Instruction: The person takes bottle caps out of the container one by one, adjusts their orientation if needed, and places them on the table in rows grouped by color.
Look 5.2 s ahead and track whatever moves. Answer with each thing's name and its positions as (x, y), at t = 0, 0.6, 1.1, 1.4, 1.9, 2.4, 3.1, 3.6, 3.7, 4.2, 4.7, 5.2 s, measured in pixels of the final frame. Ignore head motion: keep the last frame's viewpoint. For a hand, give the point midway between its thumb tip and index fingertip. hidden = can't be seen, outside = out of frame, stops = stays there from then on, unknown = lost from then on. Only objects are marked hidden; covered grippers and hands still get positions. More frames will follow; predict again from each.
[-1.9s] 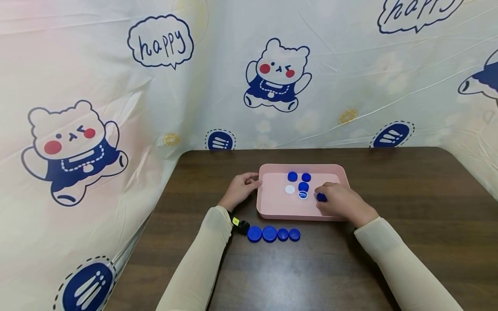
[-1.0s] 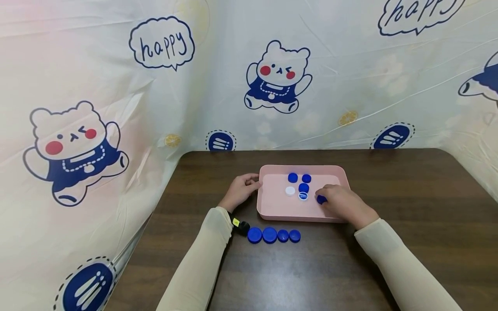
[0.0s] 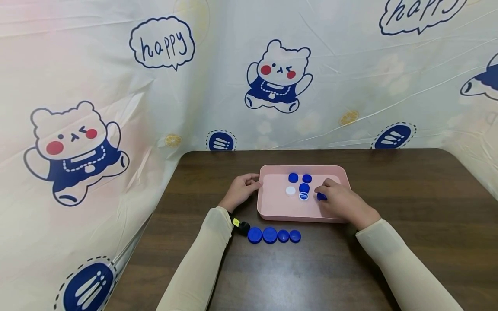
small blue bottle cap: (321, 197) (321, 197) (321, 197) (321, 198) (319, 198) (316, 200) (306, 208) (304, 214) (304, 215) (305, 222) (305, 226) (304, 232)
right hand: (310, 197) (310, 198) (310, 198) (310, 199) (308, 200) (305, 203) (296, 211) (294, 216) (294, 217) (295, 224) (296, 228) (295, 235)

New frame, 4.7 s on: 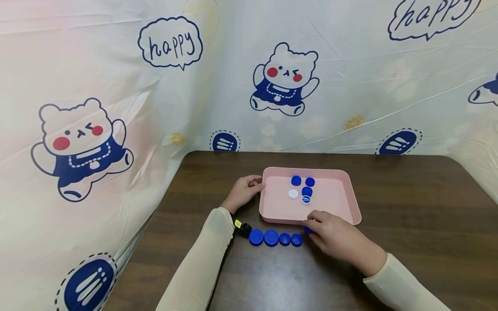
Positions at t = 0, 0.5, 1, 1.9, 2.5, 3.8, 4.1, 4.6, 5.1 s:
small blue bottle cap: (309, 230) (308, 235) (307, 236) (308, 239) stops
right hand: (299, 231) (298, 238) (299, 238) (299, 241) (299, 242) (298, 242) (298, 242) (298, 235) (304, 218)

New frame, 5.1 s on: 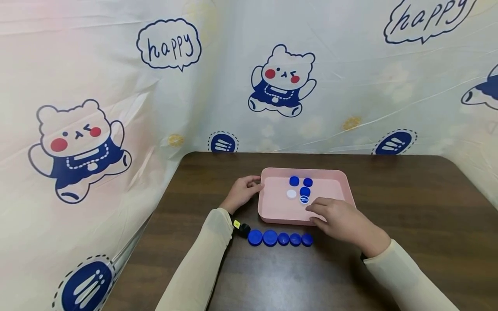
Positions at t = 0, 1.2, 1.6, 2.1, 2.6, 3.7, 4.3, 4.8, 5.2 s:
right hand: (302, 218) (293, 186) (288, 180) (286, 179) (283, 183) stops

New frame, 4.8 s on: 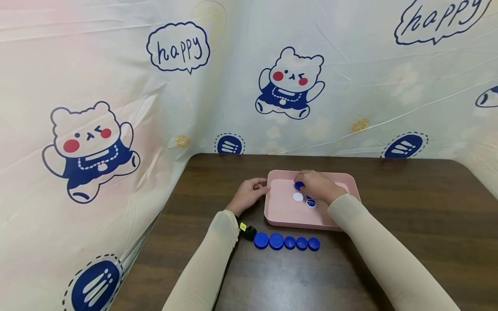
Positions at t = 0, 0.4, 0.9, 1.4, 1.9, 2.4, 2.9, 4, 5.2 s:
medium blue bottle cap: (299, 185) (299, 185) (300, 185) (302, 185) (310, 184) (310, 185) (313, 187) (327, 199) (333, 223)

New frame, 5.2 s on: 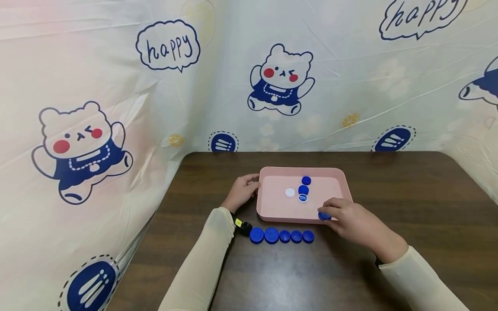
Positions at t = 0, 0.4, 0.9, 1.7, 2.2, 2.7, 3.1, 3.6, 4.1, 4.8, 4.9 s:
medium blue bottle cap: (324, 216) (325, 223) (324, 227) (321, 231) (322, 233) (321, 234) stops
right hand: (315, 219) (316, 225) (315, 228) (311, 234) (310, 236) (310, 237) stops

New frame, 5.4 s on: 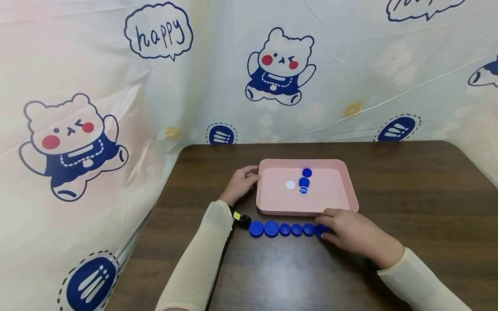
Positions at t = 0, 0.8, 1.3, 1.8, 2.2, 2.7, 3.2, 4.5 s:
right hand: (311, 232) (306, 208) (303, 195) (300, 187) (296, 181) (295, 179) (295, 180) (295, 186)

